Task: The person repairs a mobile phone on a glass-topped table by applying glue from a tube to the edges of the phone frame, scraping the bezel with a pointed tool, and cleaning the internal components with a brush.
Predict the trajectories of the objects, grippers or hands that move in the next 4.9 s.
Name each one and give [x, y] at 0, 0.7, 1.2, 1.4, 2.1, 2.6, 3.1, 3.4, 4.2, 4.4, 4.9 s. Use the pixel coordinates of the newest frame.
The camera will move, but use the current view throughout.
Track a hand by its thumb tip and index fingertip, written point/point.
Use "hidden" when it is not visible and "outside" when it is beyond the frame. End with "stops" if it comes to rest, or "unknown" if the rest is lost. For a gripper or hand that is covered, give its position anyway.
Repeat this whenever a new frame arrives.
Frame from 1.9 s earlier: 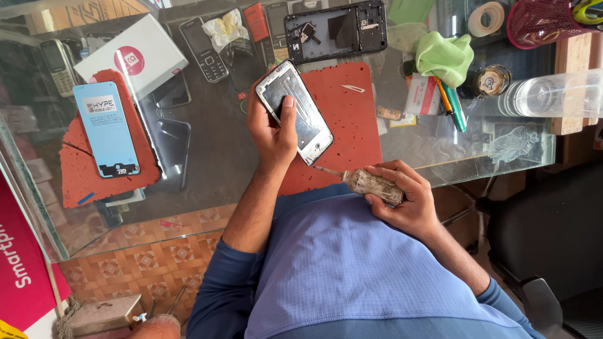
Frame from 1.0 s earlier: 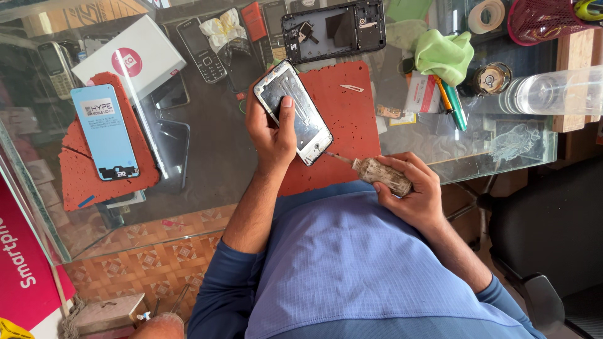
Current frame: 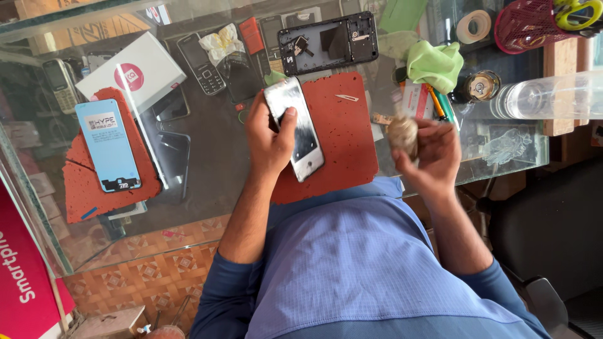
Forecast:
white and black phone frame: [295, 128] [305, 141] stops
crusty glue bottle with needle nozzle: [402, 137] [410, 56] stops
small pointed metal blade: [347, 97] [347, 97] [343, 92] [342, 90] [331, 95] [322, 99] hidden hidden hidden hidden hidden
left hand: [291, 109]/[287, 89] [302, 119]/[298, 108] [303, 120]/[298, 105] [303, 119]/[298, 104] [303, 120]/[299, 105] [302, 121]/[294, 95] stops
right hand: [397, 152]/[423, 129] [368, 100]/[372, 93] [354, 97]/[365, 91] [351, 97]/[362, 90] [350, 93]/[359, 90] [326, 102]/[329, 97] [314, 105]/[317, 100] [315, 105]/[316, 100] [315, 104]/[315, 99] stops

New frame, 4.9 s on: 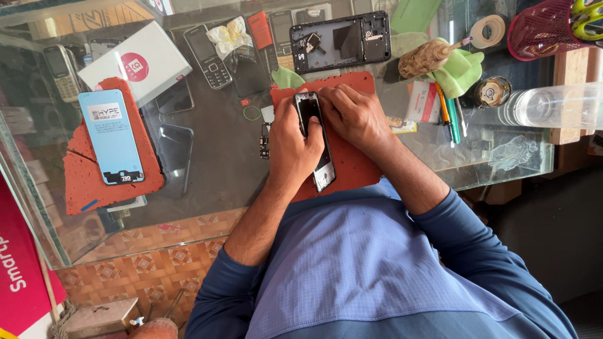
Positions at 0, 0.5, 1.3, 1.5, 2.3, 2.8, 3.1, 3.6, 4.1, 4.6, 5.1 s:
left hand: [312, 119]/[306, 93] [313, 123]/[305, 93] [314, 122]/[309, 101] [313, 122]/[307, 94] [317, 134]/[303, 81] stops
right hand: [323, 102]/[323, 93] [322, 102]/[324, 95] [323, 101]/[324, 93] [322, 102]/[323, 93] [329, 116]/[327, 107] [341, 162]/[342, 158] [347, 182]/[347, 177] [336, 132]/[337, 129] [329, 97]/[330, 94] stops

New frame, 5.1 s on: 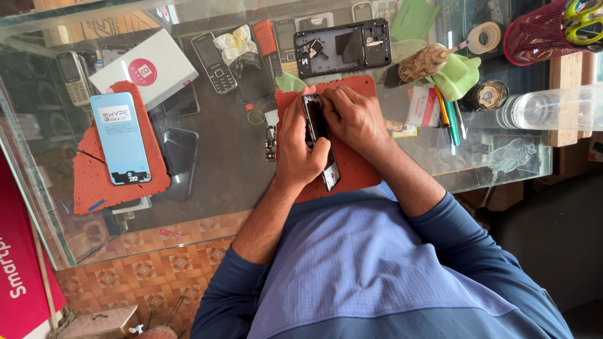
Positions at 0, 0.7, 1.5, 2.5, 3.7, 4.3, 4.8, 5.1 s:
right hand: [327, 102]/[327, 96] [326, 102]/[328, 96] [327, 107]/[329, 102] [347, 181]/[347, 177] [325, 99]/[326, 93] stops

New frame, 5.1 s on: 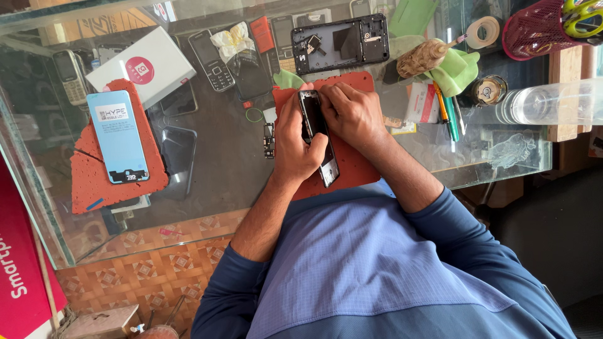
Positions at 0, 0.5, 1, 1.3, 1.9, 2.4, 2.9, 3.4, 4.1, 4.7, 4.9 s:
right hand: [324, 99]/[324, 93] [336, 147]/[338, 142] [343, 165]/[345, 162] [331, 114]/[332, 111] [330, 106]/[330, 98] [325, 99]/[328, 93] [325, 101]/[326, 94] [327, 97]/[329, 94] [331, 117]/[335, 114] [454, 105]/[461, 104] [445, 107]/[452, 103]

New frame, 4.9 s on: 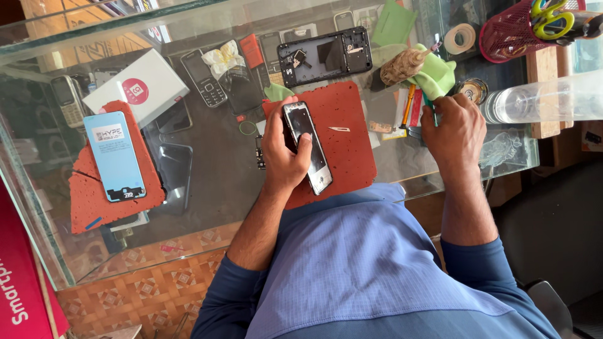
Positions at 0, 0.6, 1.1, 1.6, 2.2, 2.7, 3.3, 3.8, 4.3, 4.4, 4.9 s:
green toothbrush: [435, 115] [444, 124] [334, 126] [329, 129] [331, 126] [354, 163] [346, 146] [338, 137] [339, 126] [347, 149] [347, 136]
right hand: [429, 110]/[436, 107] [447, 127]/[450, 119] [340, 146]/[318, 107] [336, 143]/[316, 106] [338, 148]/[319, 108] [360, 180]/[336, 139] [353, 173]/[331, 131] [339, 157]/[319, 117] [332, 151]/[323, 110] [343, 172]/[327, 129] [337, 159]/[328, 121]

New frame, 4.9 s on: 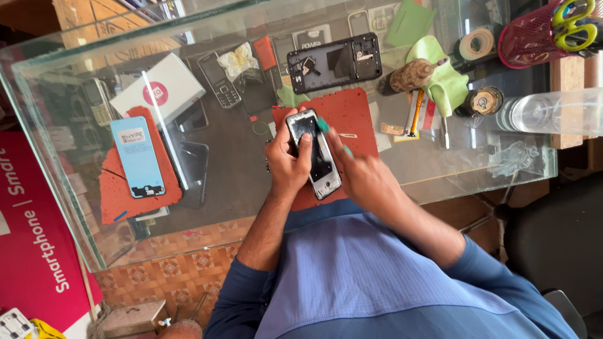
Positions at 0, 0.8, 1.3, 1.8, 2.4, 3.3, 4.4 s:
white and black phone frame: [314, 153] [312, 152] [313, 153] [313, 156] [314, 156] [314, 154] [299, 144]
crusty glue bottle with needle nozzle: [412, 76] [412, 76] [412, 76] [373, 136] [357, 143] [377, 177] [375, 209]
green toothbrush: [347, 151] [353, 132] [375, 136] [404, 141] stops
left hand: [307, 134]/[296, 109] [305, 133]/[293, 108] [306, 133]/[294, 108] [307, 136]/[296, 110] [308, 136]/[296, 110] [308, 135]/[296, 109] [290, 134]/[268, 110]
right hand: [343, 166]/[335, 128] [358, 153]/[348, 114] [404, 100]/[440, 73] [371, 148]/[374, 118] [352, 153]/[358, 123] [372, 188]/[377, 160] [371, 221]/[371, 191]

